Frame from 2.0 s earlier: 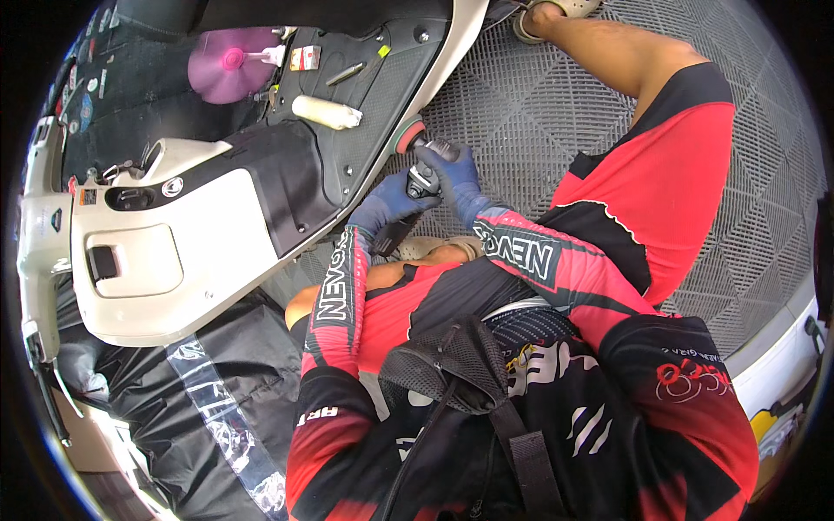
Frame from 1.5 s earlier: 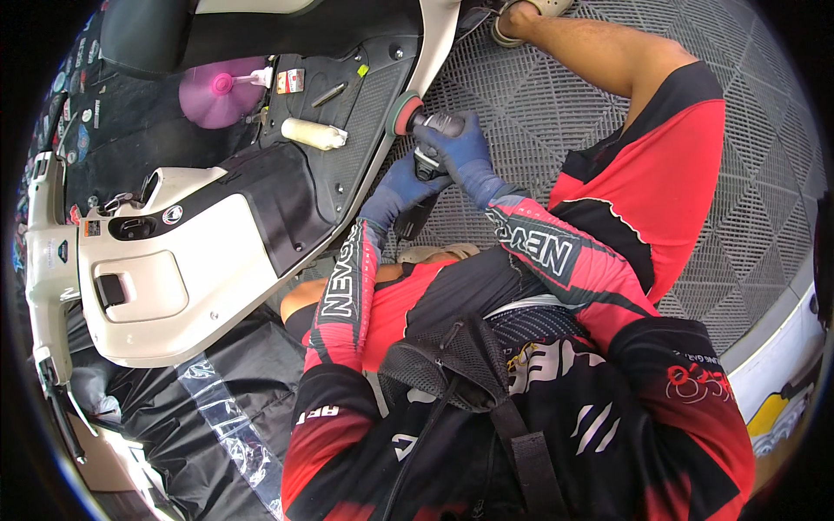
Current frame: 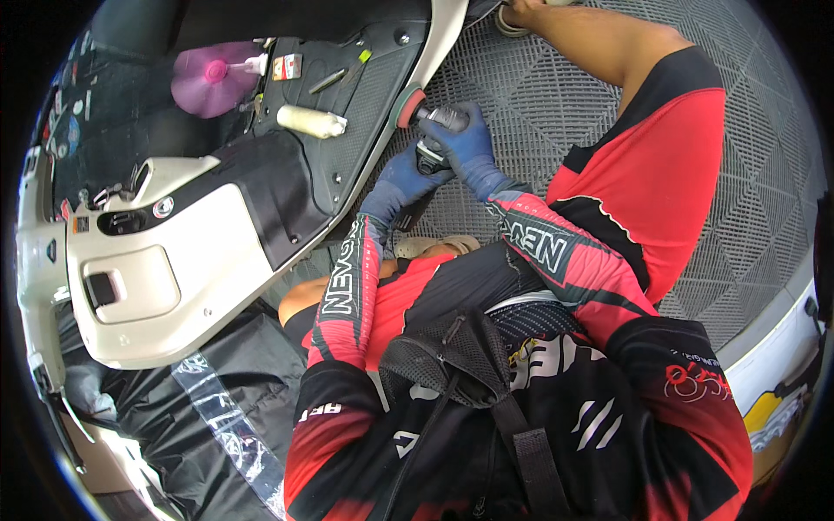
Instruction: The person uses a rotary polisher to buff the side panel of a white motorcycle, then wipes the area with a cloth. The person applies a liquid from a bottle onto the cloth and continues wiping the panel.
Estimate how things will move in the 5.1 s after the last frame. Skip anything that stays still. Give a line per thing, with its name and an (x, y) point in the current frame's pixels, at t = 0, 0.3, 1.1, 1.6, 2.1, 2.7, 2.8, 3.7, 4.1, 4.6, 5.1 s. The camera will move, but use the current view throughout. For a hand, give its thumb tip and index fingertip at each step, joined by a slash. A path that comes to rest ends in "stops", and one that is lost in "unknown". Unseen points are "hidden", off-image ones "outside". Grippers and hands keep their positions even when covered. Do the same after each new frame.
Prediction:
rotary polisher with foam pad: (434, 135) (451, 103) (409, 183) (435, 130) (427, 141) (446, 107) (454, 95) (431, 130) (429, 134) (411, 169) (459, 85)
left hand: (452, 176)/(431, 143) (472, 145)/(441, 116) (424, 223)/(408, 195) (453, 171)/(430, 139) (446, 181)/(427, 155) (467, 149)/(443, 120) (477, 137)/(451, 110) (452, 170)/(432, 144) (449, 172)/(430, 146) (429, 204)/(408, 176) (483, 128)/(458, 98)
right hand: (421, 125)/(449, 113) (439, 89)/(468, 78) (392, 180)/(422, 161) (422, 116)/(452, 107) (413, 133)/(442, 118) (435, 92)/(467, 82) (443, 78)/(471, 70) (418, 121)/(448, 106) (415, 124)/(446, 110) (397, 165)/(425, 145) (447, 68)/(482, 61)

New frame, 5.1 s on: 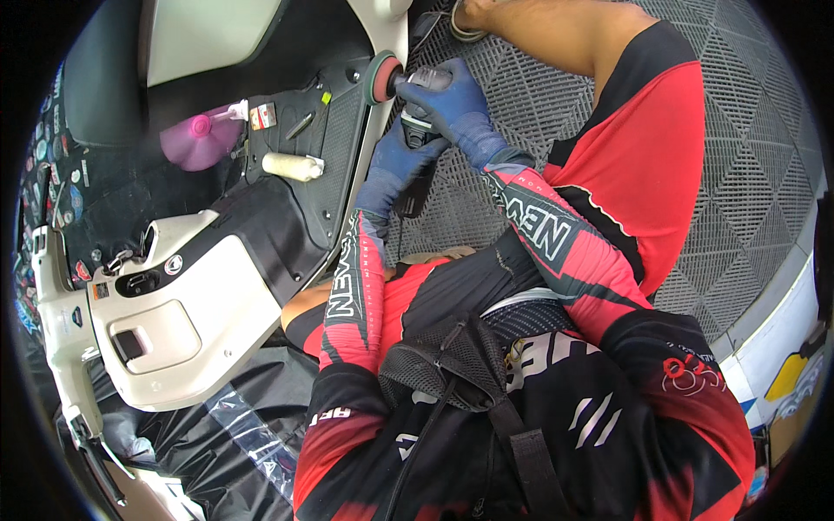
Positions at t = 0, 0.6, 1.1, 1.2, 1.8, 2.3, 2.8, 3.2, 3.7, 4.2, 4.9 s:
rotary polisher with foam pad: (417, 107) (414, 109) (421, 91) (420, 98) (427, 90) (418, 154) (415, 148) (421, 128) (416, 139) (420, 109) (407, 170)
left hand: (448, 144)/(422, 118) (443, 141)/(429, 120) (452, 125)/(436, 103) (448, 130)/(438, 111) (451, 122)/(441, 100) (438, 182)/(435, 164) (395, 169)/(421, 157) (399, 149)/(423, 130) (394, 158)/(419, 144) (397, 127)/(422, 109) (390, 187)/(411, 174)
right hand: (398, 94)/(434, 77) (391, 95)/(433, 75) (396, 77)/(437, 60) (396, 82)/(436, 65) (401, 70)/(445, 52) (398, 142)/(437, 120) (388, 160)/(434, 127) (396, 136)/(437, 107) (388, 147)/(432, 117) (390, 111)/(438, 88) (381, 180)/(418, 152)

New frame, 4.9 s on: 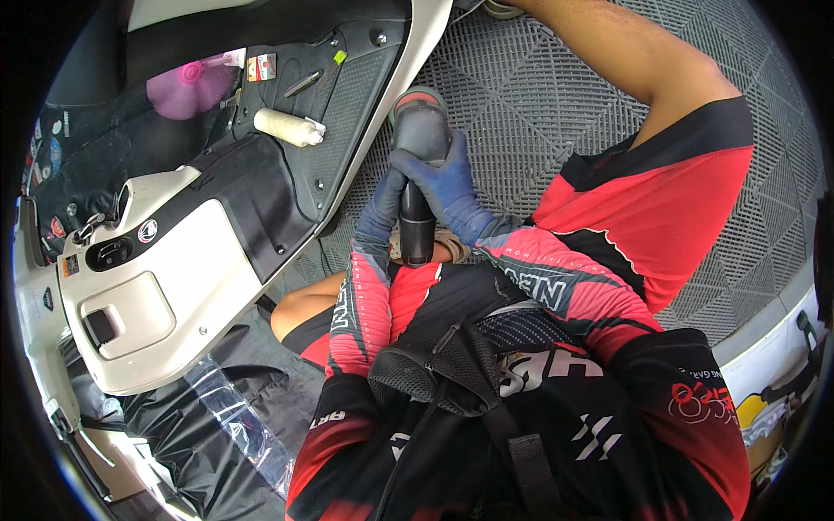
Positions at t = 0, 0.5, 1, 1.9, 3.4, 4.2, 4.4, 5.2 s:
rotary polisher with foam pad: (420, 148) (450, 101) (420, 163) (457, 258) (506, 236) (514, 236) stops
cream squeeze bottle of polish: (288, 128) (288, 128) (288, 128) (292, 130) (526, 23) (500, 55) (517, 42) (490, 10)
left hand: (398, 165)/(419, 151) (431, 109)/(450, 97) (436, 215)/(430, 175) (465, 291)/(438, 242) (502, 279)/(483, 234) (505, 282)/(487, 226) stops
right hand: (393, 159)/(435, 132) (425, 98)/(472, 75) (450, 129)/(423, 121) (283, 135)/(299, 115) (468, 28)/outside (468, 60)/(466, 31) (478, 40)/(484, 11) (478, 5)/outside

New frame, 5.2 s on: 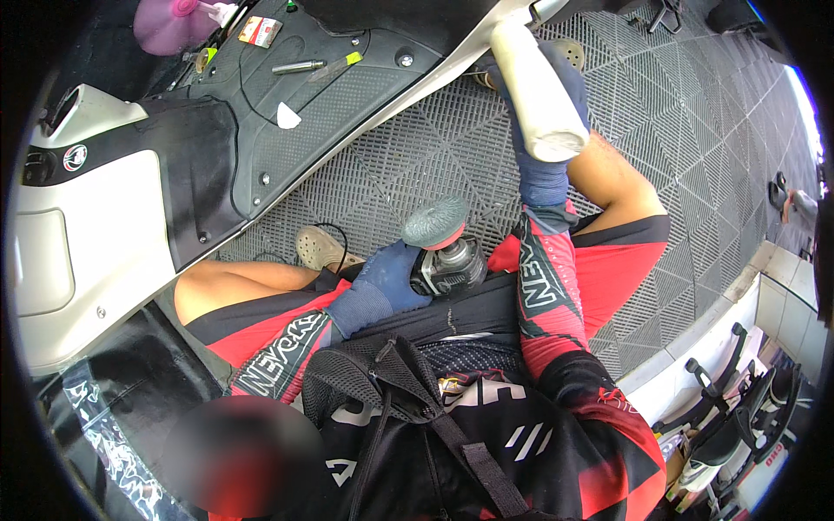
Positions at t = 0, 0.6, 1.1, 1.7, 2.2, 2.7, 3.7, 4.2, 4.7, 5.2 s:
rotary polisher with foam pad: (448, 260) (451, 266) (427, 279) (419, 192) (443, 217) (442, 204) (539, 154) (509, 127) (526, 124) (531, 120)
cream squeeze bottle of polish: (537, 91) (474, 111) (431, 166) (497, 159) stops
metal motorcycle kickstand: hidden (489, 63) (489, 63) (489, 63) (493, 58) (425, 106) (409, 134) stops
left hand: (432, 297)/(427, 246) (432, 299)/(430, 247) (416, 309)/(411, 262) (434, 245)/(421, 200) (450, 272)/(448, 231) (447, 267)/(443, 229) (528, 132)/(541, 142) (524, 156)/(523, 145) (548, 163)/(550, 153) (558, 161)/(552, 141)
right hand: (511, 76)/(534, 51) (499, 105)/(480, 94) (427, 165)/(435, 169) (462, 158)/(419, 157) (474, 95)/(481, 66) (432, 160)/(437, 136) (500, 197)/(485, 182) (475, 168)/(485, 145) (520, 179)/(512, 151) (539, 177)/(534, 141)

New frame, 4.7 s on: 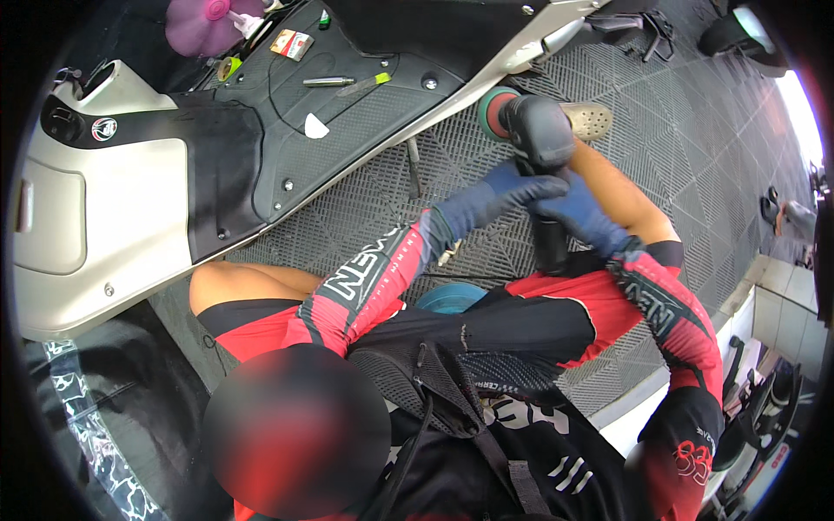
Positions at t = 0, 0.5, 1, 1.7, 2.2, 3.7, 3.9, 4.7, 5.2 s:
rotary polisher with foam pad: (541, 154) (543, 150) (507, 154) (497, 156) (508, 142) (504, 147) (509, 141) (504, 148) (460, 168)
left hand: (562, 192)/(561, 182) (569, 190)/(561, 170) (535, 187)/(534, 173) (526, 187)/(524, 174) (532, 181)/(533, 165) (534, 190)/(521, 161) (540, 187)/(528, 157) (536, 188)/(525, 160) (498, 206)/(492, 178)
right hand: (533, 206)/(525, 180) (550, 205)/(544, 169) (530, 202)/(525, 161) (519, 203)/(517, 164) (525, 196)/(523, 158) (518, 196)/(522, 151) (524, 190)/(528, 143) (522, 191)/(530, 149) (500, 203)/(501, 164)

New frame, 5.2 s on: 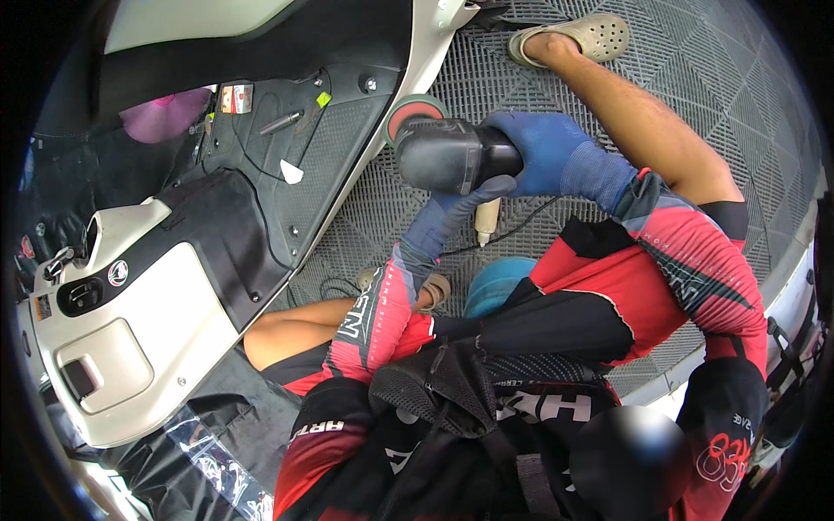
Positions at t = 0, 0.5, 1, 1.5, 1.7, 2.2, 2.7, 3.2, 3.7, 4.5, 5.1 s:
rotary polisher with foam pad: (451, 154) (504, 97) (535, 75) (496, 93) (487, 92) (497, 113) (464, 126) (460, 116) (466, 85) (500, 88) (509, 61)
left hand: (508, 184)/(496, 148) (554, 141)/(539, 108) (578, 118)/(562, 101) (552, 133)/(529, 103) (546, 132)/(524, 106) (545, 167)/(522, 125) (505, 160)/(481, 137) (499, 159)/(473, 131) (491, 142)/(478, 109) (505, 154)/(489, 116) (510, 155)/(499, 114)
right hand: (507, 183)/(495, 134) (536, 152)/(535, 99) (543, 141)/(534, 109) (531, 154)/(515, 101) (527, 153)/(514, 100) (501, 194)/(489, 137) (450, 186)/(435, 158) (430, 186)/(418, 162) (426, 160)/(416, 132) (442, 162)/(431, 142) (480, 103)/(467, 81)

